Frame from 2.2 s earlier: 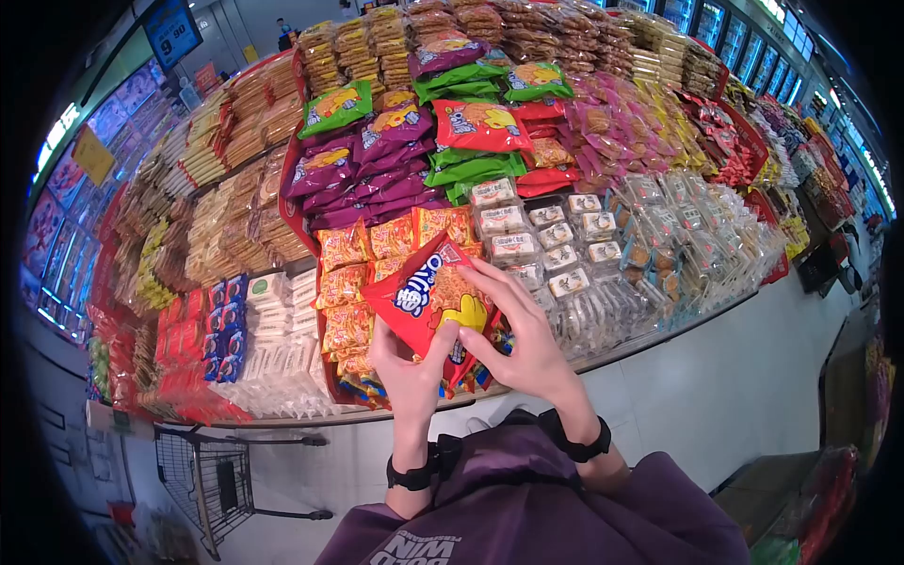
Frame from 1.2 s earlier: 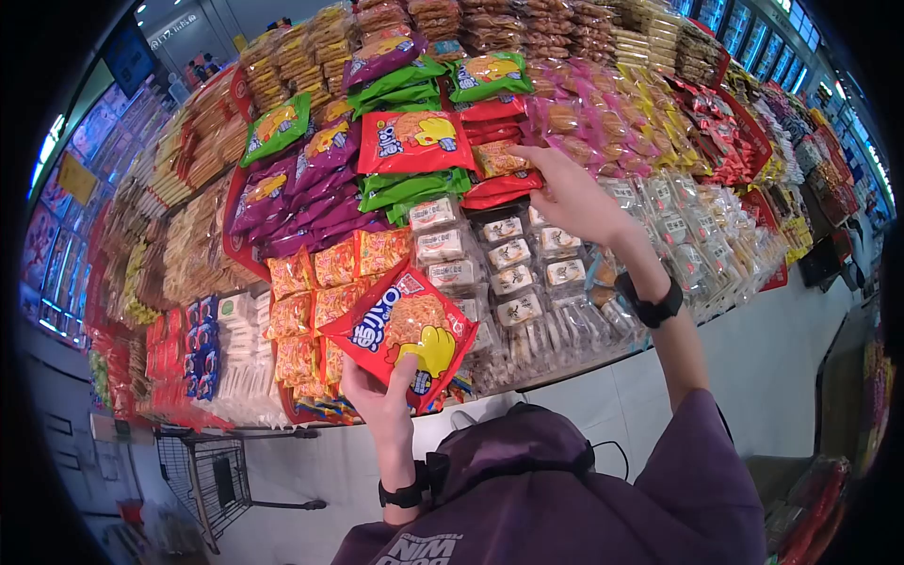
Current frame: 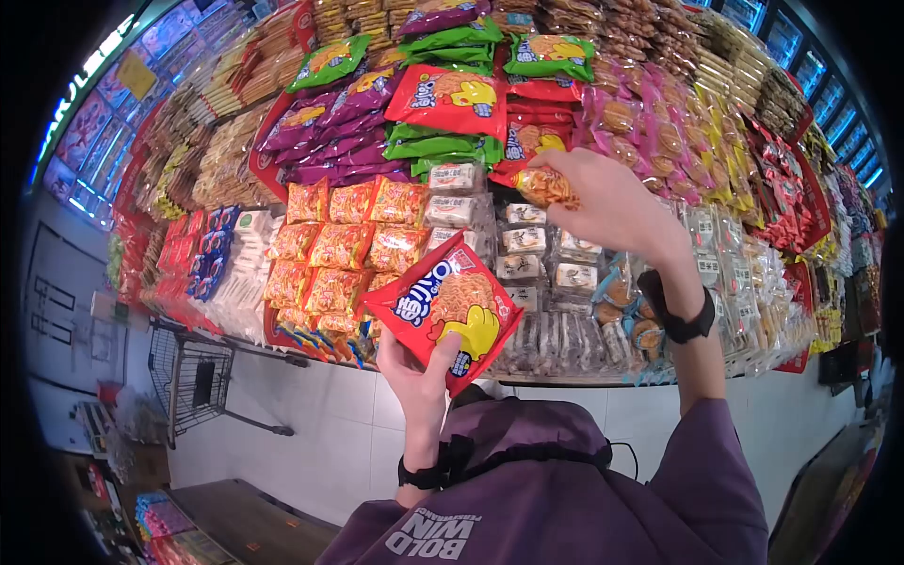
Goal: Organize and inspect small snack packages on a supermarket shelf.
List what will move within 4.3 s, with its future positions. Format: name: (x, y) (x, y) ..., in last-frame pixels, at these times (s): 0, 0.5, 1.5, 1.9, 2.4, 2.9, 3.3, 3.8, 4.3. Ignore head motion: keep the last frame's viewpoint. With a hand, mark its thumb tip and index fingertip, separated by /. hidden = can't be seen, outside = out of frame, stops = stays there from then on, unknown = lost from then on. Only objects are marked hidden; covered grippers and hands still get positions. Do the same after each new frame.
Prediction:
red noodle snack packet with yellow chick: (445, 312) (455, 303) (394, 306) (336, 288) (282, 277) (271, 276) (258, 275) (257, 276) hidden
small orange shrimp-stick packet: (545, 185) (508, 270) (518, 262) (414, 249) (322, 243) (274, 261) (246, 252) (242, 268) (238, 275)
left hand: (453, 334)/(413, 300) (475, 314)/(440, 283) (383, 327)/(360, 303) (327, 307)/(308, 283) (269, 293)/(262, 271) (256, 289)/(255, 266) (247, 288)/(244, 266) (247, 288)/(244, 267) unknown
right hand: (559, 205)/(547, 163) (516, 319)/(513, 240) (528, 255)/(513, 238) (434, 239)/(431, 219) (339, 235)/(314, 233) (311, 250)/(278, 247) (258, 263)/(284, 233) (283, 284)/(262, 252) (295, 299)/(249, 268)

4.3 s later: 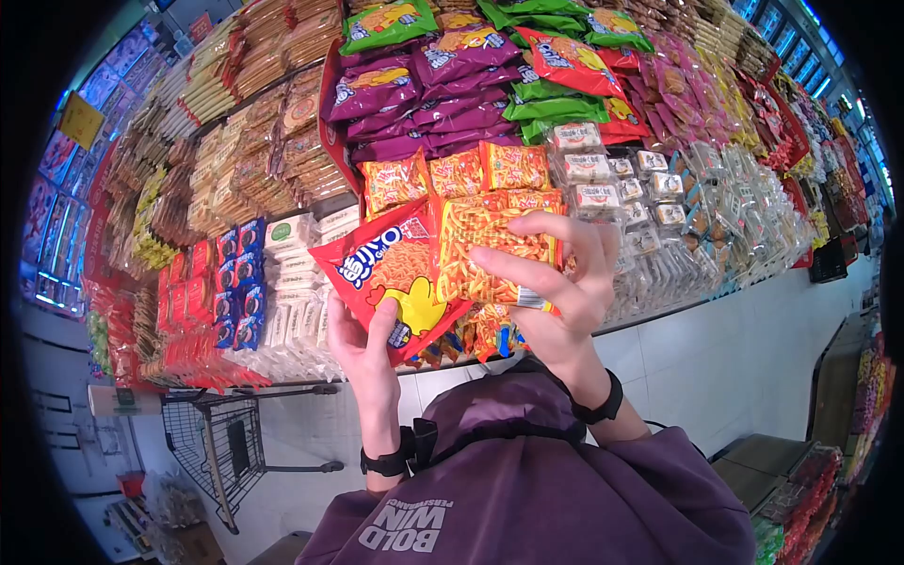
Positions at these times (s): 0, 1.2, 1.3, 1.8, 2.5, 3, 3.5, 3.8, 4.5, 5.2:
red noodle snack packet with yellow chick: hidden (366, 282) (360, 284) (356, 299) (367, 290) (382, 288) (422, 284) (458, 307) (499, 264) (491, 274)
small orange shrimp-stick packet: (497, 254) (514, 182) (518, 160) (463, 167) stops
right hand: (519, 280)/(481, 247) (521, 198)/(541, 156) (524, 173)/(541, 137) (467, 165)/(475, 140) (458, 199)/(451, 149) (460, 233)/(454, 170) (465, 302)/(467, 262) (488, 320)/(494, 272) (513, 280)/(505, 266) (524, 271)/(508, 258)

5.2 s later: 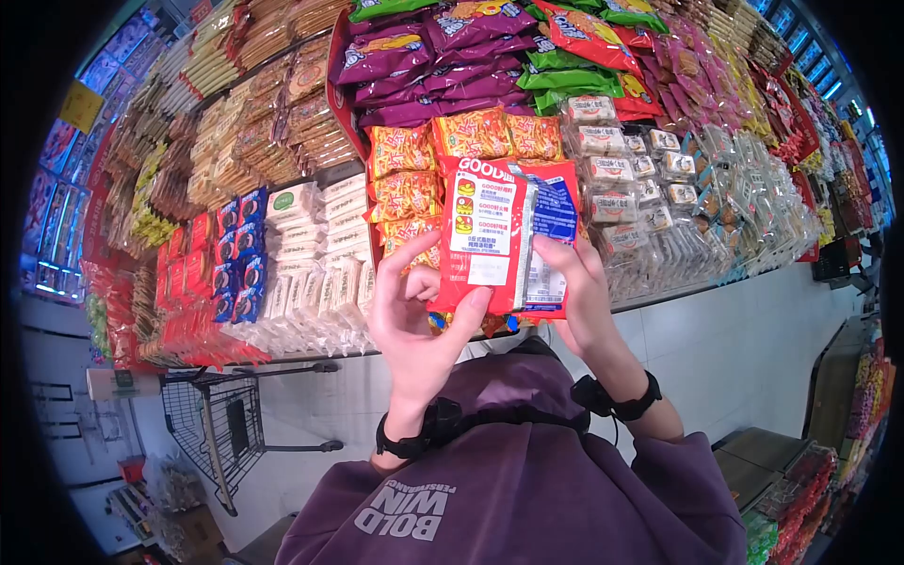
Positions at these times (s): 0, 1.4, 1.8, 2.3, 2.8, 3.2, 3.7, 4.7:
red noodle snack packet with yellow chick: (506, 237) (567, 211) (608, 230) (680, 208) (721, 101) (671, 81) (665, 85) (681, 80)
left hand: (481, 289)/(429, 233) (518, 274)/(481, 224) (628, 292)/(568, 209) (678, 261)/(656, 230) (665, 223)/(635, 171) (665, 242)/(644, 205) (672, 235)/(662, 200) (656, 241)/(643, 211)
right hand: (541, 235)/(523, 222) (579, 227)/(568, 201) (614, 271)/(632, 198) (684, 259)/(695, 175) (698, 131)/(680, 75) (655, 101)/(621, 58) (630, 97)/(606, 56) (625, 37)/outside

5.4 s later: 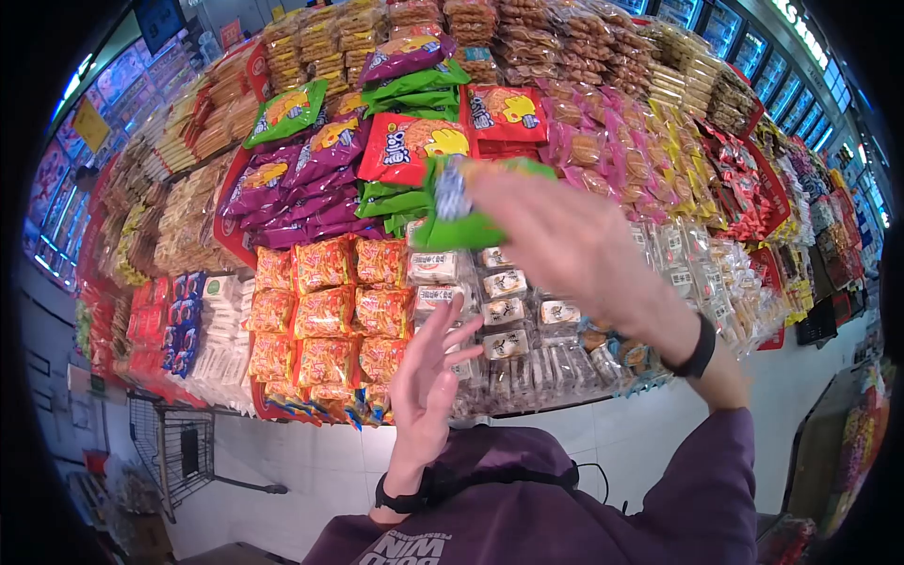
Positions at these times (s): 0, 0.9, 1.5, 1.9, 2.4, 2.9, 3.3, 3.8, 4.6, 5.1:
green noodle snack packet with yellow chick: (483, 202) (469, 312) (480, 318) (458, 301) (509, 298) (497, 303) (513, 319) (507, 322) (464, 313) (466, 314)
left hand: (457, 369)/(443, 301) (461, 341)/(437, 304) (464, 347)/(448, 308) (457, 333)/(430, 304) (479, 346)/(475, 326) (473, 343)/(441, 303) (529, 377)/(495, 326) (521, 380)/(486, 332) (444, 347)/(411, 315) (439, 341)/(405, 307)
right hand: (505, 239)/(489, 195) (490, 320)/(493, 288) (515, 316)/(505, 293) (505, 325)/(531, 276) (522, 317)/(517, 298) (524, 311)/(509, 294) (526, 310)/(513, 288) (528, 308)/(508, 293) (496, 345)/(502, 307) (507, 335)/(517, 283)

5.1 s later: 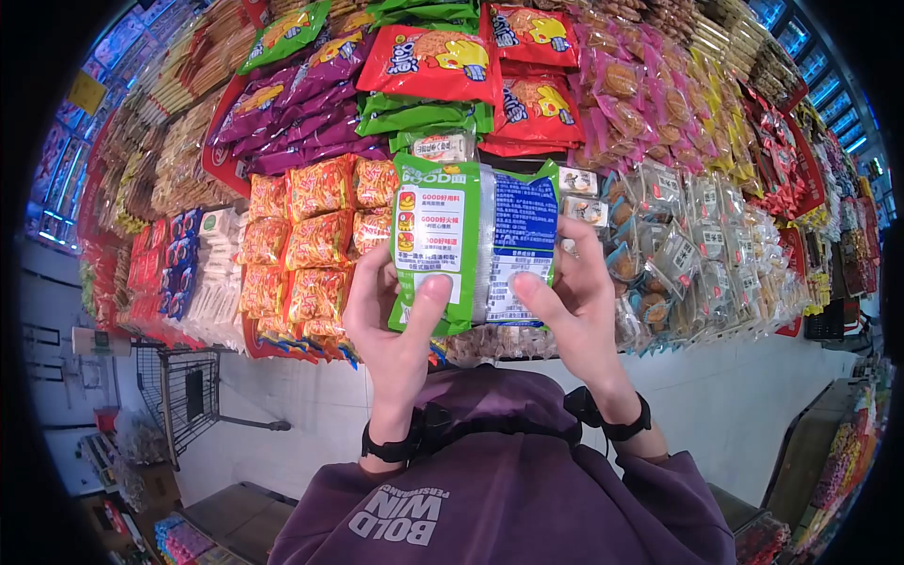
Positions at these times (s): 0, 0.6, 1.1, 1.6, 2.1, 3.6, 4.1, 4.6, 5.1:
green noodle snack packet with yellow chick: (475, 244) (484, 284) (495, 279) (493, 279) (483, 247) (436, 246) (409, 271) (418, 257) (402, 253)
red noodle snack packet with yellow chick: (431, 64) (431, 64) (431, 64) (431, 64) (431, 64) (431, 64) (421, 58) (447, 32) (482, 203)
left hand: (440, 276)/(402, 234) (355, 306)/(427, 248) (359, 312)/(430, 253) (353, 313)/(424, 254) (352, 303)/(423, 250) (438, 286)/(421, 252) (405, 309)/(387, 278) (410, 294)/(393, 262) (428, 277)/(394, 219)
right hand: (522, 274)/(538, 213) (526, 298)/(518, 248) (528, 288)/(527, 248) (521, 295)/(526, 250) (543, 296)/(523, 262) (512, 255)/(523, 191) (436, 100)/(432, 43) (503, 59)/(481, 17) (527, 276)/(504, 249)

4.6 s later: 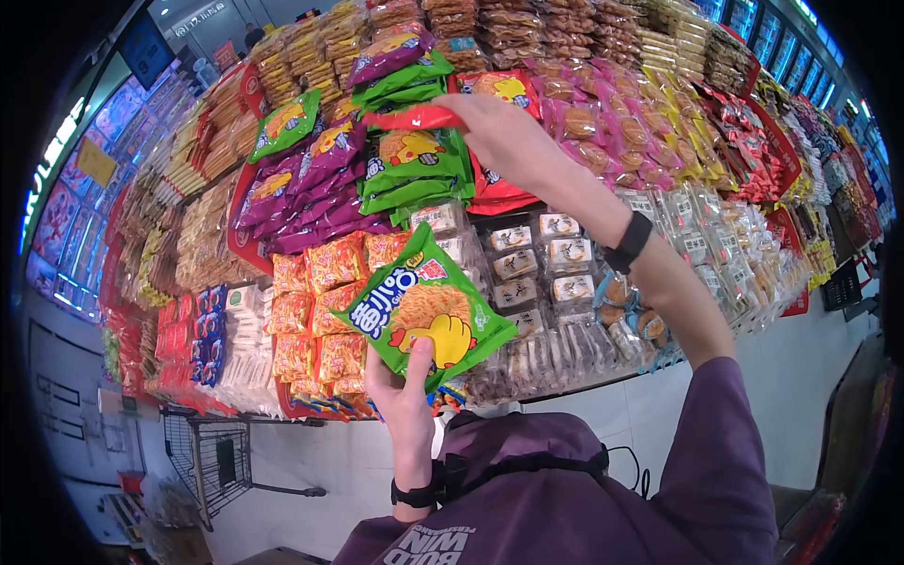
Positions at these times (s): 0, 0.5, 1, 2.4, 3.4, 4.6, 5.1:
green noodle snack packet with yellow chick: (424, 311) (410, 309) (373, 304) (396, 300) (373, 307) (290, 337) (280, 346)
red noodle snack packet with yellow chick: (420, 117) (461, 260) (433, 293) (468, 302) (450, 302) (343, 329) (332, 332)
left hand: (421, 341)/(404, 318) (434, 327)/(401, 283) (428, 328)/(429, 310) (464, 327)/(463, 314) (421, 343)/(425, 342) (342, 381)/(329, 370) (333, 373)/(330, 360)
right hand: (469, 132)/(444, 100) (509, 311)/(481, 291) (501, 363)/(476, 341) (498, 369)/(489, 293) (489, 335)/(482, 309) (394, 346)/(371, 335) (372, 367)/(376, 337)

